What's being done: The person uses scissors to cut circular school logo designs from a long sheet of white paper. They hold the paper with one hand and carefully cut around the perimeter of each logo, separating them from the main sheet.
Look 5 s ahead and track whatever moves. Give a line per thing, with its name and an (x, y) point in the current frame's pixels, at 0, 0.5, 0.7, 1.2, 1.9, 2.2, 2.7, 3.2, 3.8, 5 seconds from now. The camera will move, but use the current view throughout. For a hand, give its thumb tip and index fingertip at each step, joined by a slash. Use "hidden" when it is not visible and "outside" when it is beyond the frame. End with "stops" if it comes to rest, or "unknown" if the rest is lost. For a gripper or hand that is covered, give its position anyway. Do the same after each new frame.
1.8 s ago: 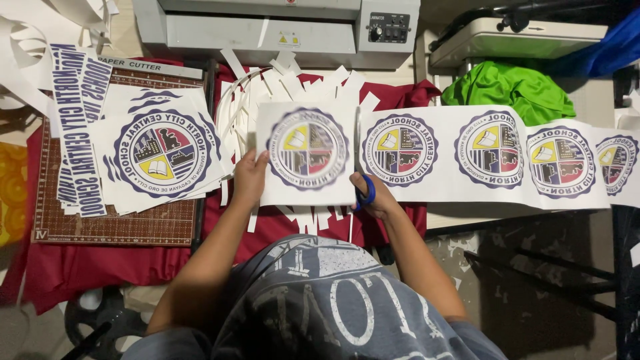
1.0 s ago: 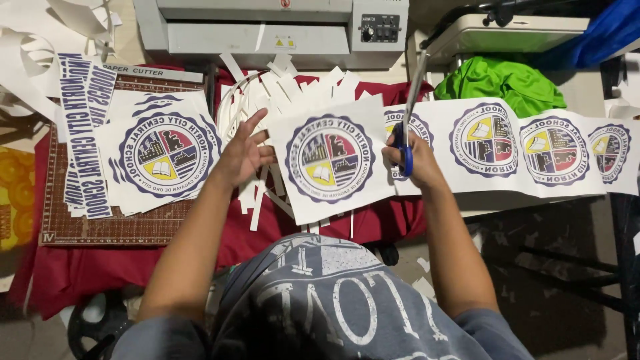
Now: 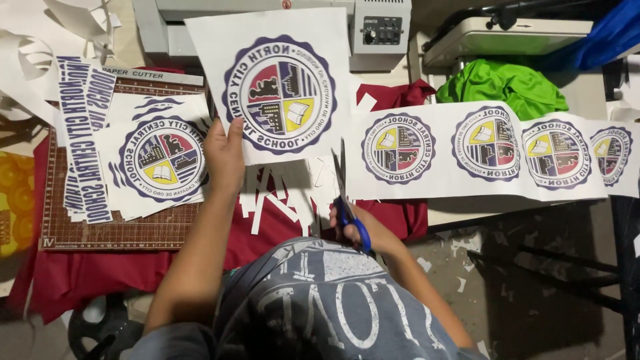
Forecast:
blue-handled scissors: (344, 203) (349, 193) (349, 193) (355, 198) (368, 205) (372, 206) (360, 196) (385, 159) (356, 209) (347, 202)
square paper logo cutout: (280, 95) (284, 94) (288, 101) (304, 116) (322, 138) (323, 154) (307, 171) (309, 152) (269, 120) (293, 132)
left hand: (238, 119)/(245, 115) (240, 123)/(246, 118) (244, 126)/(250, 123) (259, 136)/(266, 136) (278, 152)/(282, 151) (281, 164)/(284, 163) (267, 176)/(269, 170) (243, 167)/(258, 166) (235, 145)/(238, 141) (251, 146)/(254, 145)
right hand: (350, 230)/(332, 214) (343, 214)/(341, 215) (348, 215)/(341, 213) (344, 202)/(346, 207) (352, 193)/(347, 192) (355, 191)/(347, 187) (346, 179)/(332, 176) (357, 167)/(353, 164) (357, 227)/(346, 219) (353, 216)/(338, 221)

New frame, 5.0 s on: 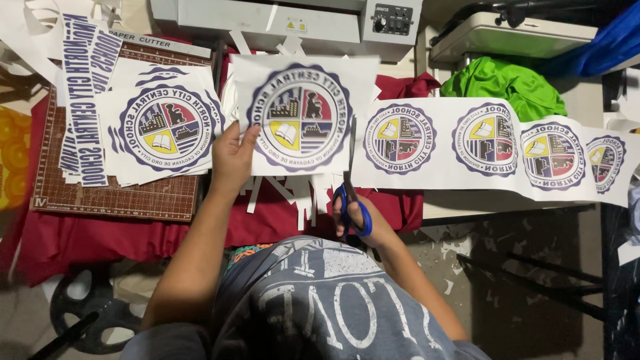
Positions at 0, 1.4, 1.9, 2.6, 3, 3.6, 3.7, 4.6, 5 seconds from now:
blue-handled scissors: (349, 192) (365, 187) (367, 188) (391, 157) (356, 192) (346, 198) (344, 197) (349, 198) (353, 199)
square paper logo cutout: (300, 117) (316, 141) (316, 149) (318, 139) (283, 120) (282, 113) (281, 113) (295, 130) (301, 134)
left hand: (256, 128)/(259, 128) (274, 145)/(280, 141) (275, 149)/(280, 146) (253, 144)/(275, 148) (247, 131)/(246, 144) (241, 124)/(244, 134) (241, 124)/(243, 132) (257, 133)/(257, 143) (262, 137)/(267, 137)
right hand: (354, 206)/(338, 212) (349, 189)/(342, 192) (351, 184)/(343, 188) (364, 161)/(363, 159) (349, 204)/(343, 196) (349, 218)/(336, 215) (344, 216)/(338, 218) (341, 202)/(339, 211) (339, 199)/(340, 210)

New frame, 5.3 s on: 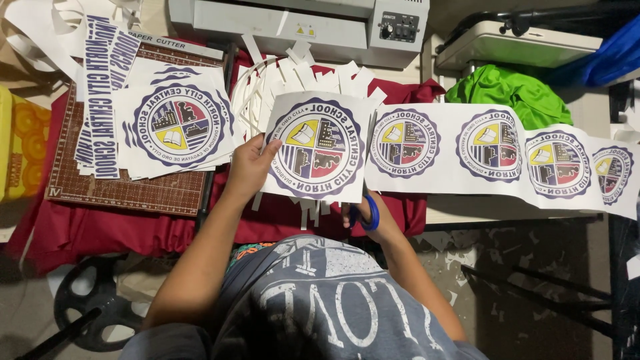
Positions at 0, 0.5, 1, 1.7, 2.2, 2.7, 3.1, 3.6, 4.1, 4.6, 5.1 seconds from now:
blue-handled scissors: (365, 202) (370, 203) (369, 173) (376, 145) (346, 202) (343, 191) (346, 185) (348, 187) (351, 191) (354, 193) (355, 186)
square paper logo cutout: (316, 146) (319, 155) (306, 167) (303, 130) (277, 103) (282, 107) (291, 116) (294, 121) (299, 129) (304, 133) (307, 138)
left hand: (278, 142)/(282, 142) (283, 148)/(288, 148) (277, 146)/(281, 145) (265, 132)/(274, 132) (240, 106)/(244, 119) (244, 108)/(250, 112) (254, 114)/(257, 118) (259, 119)/(265, 118) (265, 123)/(272, 125) (269, 127)/(276, 132) (274, 130)/(280, 134)
right hand: (349, 195)/(343, 201) (351, 189)/(343, 195) (370, 170)/(355, 180) (355, 156)/(362, 152) (349, 221)/(335, 212) (337, 208)/(337, 212) (345, 200)/(336, 204) (339, 198)/(337, 204) (337, 194)/(338, 204) (339, 193)/(338, 201) (341, 190)/(341, 199)

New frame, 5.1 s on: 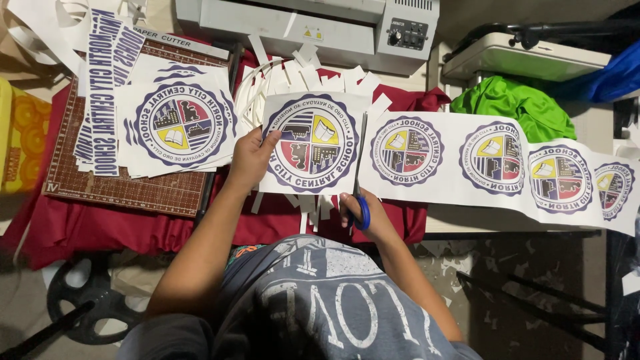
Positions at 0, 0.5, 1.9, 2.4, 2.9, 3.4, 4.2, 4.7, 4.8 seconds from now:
blue-handled scissors: (357, 192) (361, 188) (338, 178) (391, 188) (446, 213) (451, 212) (454, 225) (405, 251) (392, 245)
square paper logo cutout: (312, 143) (314, 151) (200, 128) (207, 124) stops
long paper strip of school logos: (495, 160) (495, 160) (495, 160) (495, 160) (515, 170) (515, 168) (525, 171) (510, 155) (506, 153)
left hand: (278, 133)/(284, 137) (281, 140)/(287, 143) (177, 131)/(149, 111) (348, 142)/(347, 124) (386, 170)/(384, 153) (462, 229)/(479, 226) (380, 171)/(378, 176) (337, 131)/(334, 129) (331, 130)/(329, 128)
right hand: (343, 195)/(343, 204) (350, 190)/(345, 198) (330, 192)/(334, 203) (377, 194)/(376, 203) (424, 207)/(429, 217) (430, 207)/(433, 214) (456, 207)/(457, 209) (400, 259)/(394, 256) (394, 262)/(382, 258)

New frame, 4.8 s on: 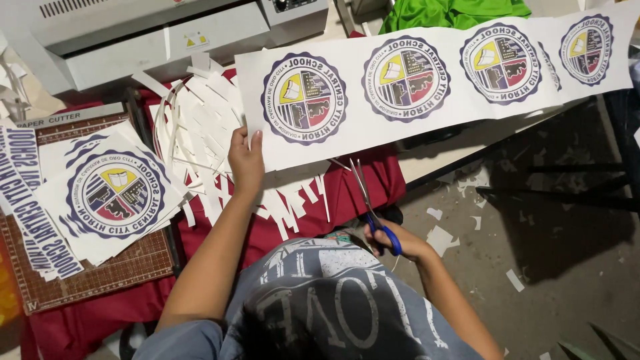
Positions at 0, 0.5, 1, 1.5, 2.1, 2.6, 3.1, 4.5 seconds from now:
blue-handled scissors: (371, 215) (361, 190) (357, 173) (357, 166) (361, 162) (379, 161) (354, 142) (347, 128)
square paper logo cutout: hidden hidden hidden hidden hidden hidden (290, 114) (272, 96)
long paper strip of school logos: (432, 81) (424, 85) (420, 85) (420, 94) (415, 87) (415, 87) (442, 73) (442, 73)
left hand: (259, 132)/(258, 130) (249, 137)/(248, 131) (247, 140)/(246, 131) (250, 143)/(249, 135) (249, 146)/(250, 140) (247, 145)/(249, 138) (243, 145)/(247, 139) (278, 166)/(281, 168)
right hand: (377, 232)/(368, 230) (359, 202)/(358, 211) (357, 185)/(351, 193) (358, 170)/(347, 181) (362, 160)/(348, 175) (396, 161)/(374, 182) (352, 142)/(347, 162) (330, 144)/(329, 138)

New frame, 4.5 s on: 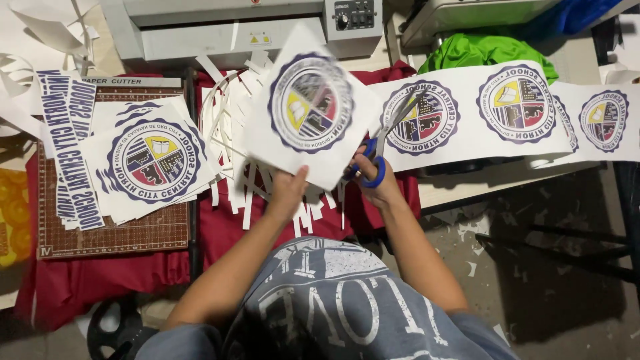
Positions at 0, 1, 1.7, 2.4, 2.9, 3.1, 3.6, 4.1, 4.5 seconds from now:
blue-handled scissors: (378, 146) (405, 121) (308, 191) (317, 194) (328, 190) (328, 193) (332, 186) (341, 194) (344, 195)
square paper logo cutout: (311, 104) (292, 136) (226, 117) (236, 115) (249, 118) (252, 124) (270, 137) (281, 145) (281, 148)
left hand: (303, 170)/(304, 173) (262, 145)/(266, 145) (196, 146)/(204, 139) (207, 144)/(214, 139) (224, 151)/(216, 168) (223, 154)/(217, 173) (241, 165)/(241, 178) (248, 168)/(251, 166) (251, 172)/(252, 166)
right hand: (360, 158)/(358, 153) (380, 139)/(384, 139) (318, 216)/(303, 210) (321, 211)/(313, 210) (326, 205)/(329, 210) (326, 208)/(331, 214) (334, 205)/(330, 212) (329, 200)/(333, 210) (329, 199)/(330, 205)

